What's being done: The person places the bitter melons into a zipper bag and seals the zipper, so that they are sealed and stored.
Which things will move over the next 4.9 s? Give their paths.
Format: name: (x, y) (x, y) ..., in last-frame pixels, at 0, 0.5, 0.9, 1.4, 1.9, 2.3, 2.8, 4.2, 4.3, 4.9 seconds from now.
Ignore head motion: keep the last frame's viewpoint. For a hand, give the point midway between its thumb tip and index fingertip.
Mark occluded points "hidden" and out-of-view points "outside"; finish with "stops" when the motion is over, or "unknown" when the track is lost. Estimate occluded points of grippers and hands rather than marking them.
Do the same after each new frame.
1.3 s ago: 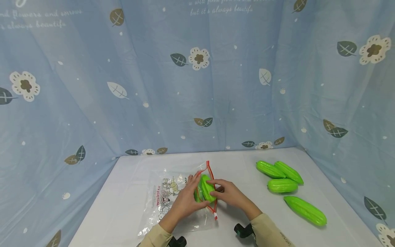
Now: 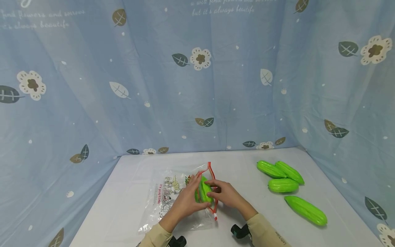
green bitter melon: (307, 211) (307, 211) (307, 211) (307, 211) (307, 211) (307, 211) (307, 211) (303, 211) (301, 211) (283, 209)
right hand: (203, 190) (205, 190) (213, 188) (225, 189) (244, 189) (257, 190) (275, 194) (296, 207) (295, 207) (280, 206)

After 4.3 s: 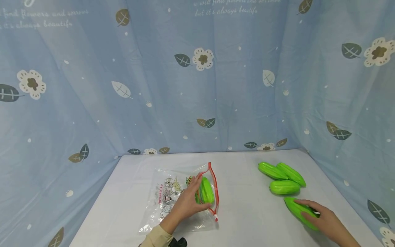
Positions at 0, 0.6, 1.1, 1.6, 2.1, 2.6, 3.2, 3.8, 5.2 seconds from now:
green bitter melon: (303, 213) (285, 211) (270, 205) (257, 199) (245, 196) (241, 195) (241, 196) (237, 194) (220, 190)
right hand: (297, 209) (281, 207) (265, 202) (252, 197) (242, 194) (238, 194) (238, 194) (233, 194) (217, 189)

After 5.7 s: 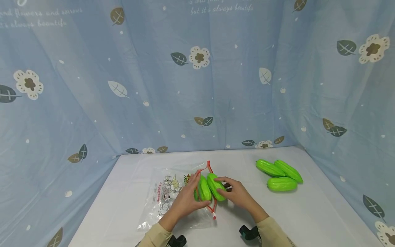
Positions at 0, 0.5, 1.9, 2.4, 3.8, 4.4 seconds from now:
green bitter melon: (194, 187) (194, 187) (185, 187) (183, 188) (178, 193) (177, 193)
green bitter melon: (206, 188) (206, 188) (201, 189) (198, 189) (191, 188) (189, 187)
green bitter melon: (216, 187) (217, 186) (210, 188) (208, 188) (202, 190) (203, 190)
right hand: (213, 186) (213, 185) (209, 188) (206, 187) (203, 190) (212, 188)

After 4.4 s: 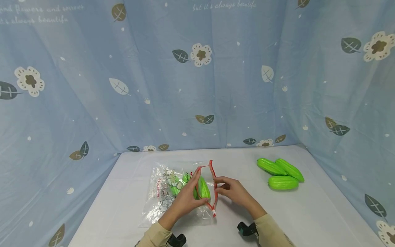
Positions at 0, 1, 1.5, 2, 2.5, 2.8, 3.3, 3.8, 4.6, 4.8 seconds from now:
green bitter melon: (283, 183) (283, 183) (283, 183) (283, 183) (283, 183) (282, 183) (278, 187) (264, 189) (245, 190) (245, 191)
right hand: (213, 186) (241, 184) (259, 184) (279, 179) (281, 183) (280, 185) (276, 187) (261, 189) (241, 190) (240, 190)

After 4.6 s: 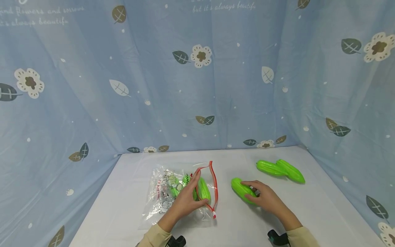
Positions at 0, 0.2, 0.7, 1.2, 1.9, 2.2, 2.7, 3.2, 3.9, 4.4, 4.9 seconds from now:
green bitter melon: (178, 192) (178, 192) (178, 192) (178, 192) (178, 192) (178, 192) (178, 192) (178, 192) (178, 192) (175, 192) (169, 190)
green bitter melon: (190, 186) (190, 186) (190, 186) (190, 186) (190, 186) (190, 186) (190, 186) (190, 186) (190, 186) (187, 186) (181, 187)
green bitter melon: (204, 189) (204, 189) (204, 189) (204, 189) (204, 189) (204, 189) (204, 189) (204, 189) (204, 189) (201, 190) (194, 189)
green bitter melon: (245, 191) (245, 192) (243, 193) (242, 193) (238, 192) (235, 192) (229, 191) (223, 190) (216, 188) (212, 189) (207, 191)
right hand: (241, 191) (241, 192) (239, 193) (238, 193) (235, 192) (232, 192) (225, 192) (219, 191) (212, 187) (210, 187) (205, 189)

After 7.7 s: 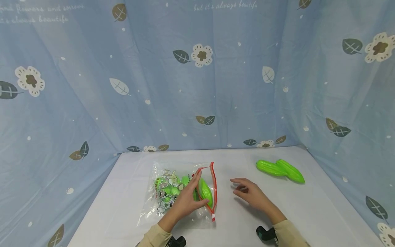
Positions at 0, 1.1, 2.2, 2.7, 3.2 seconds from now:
right hand: (231, 188) (254, 178) (268, 169) (269, 170) (265, 173)

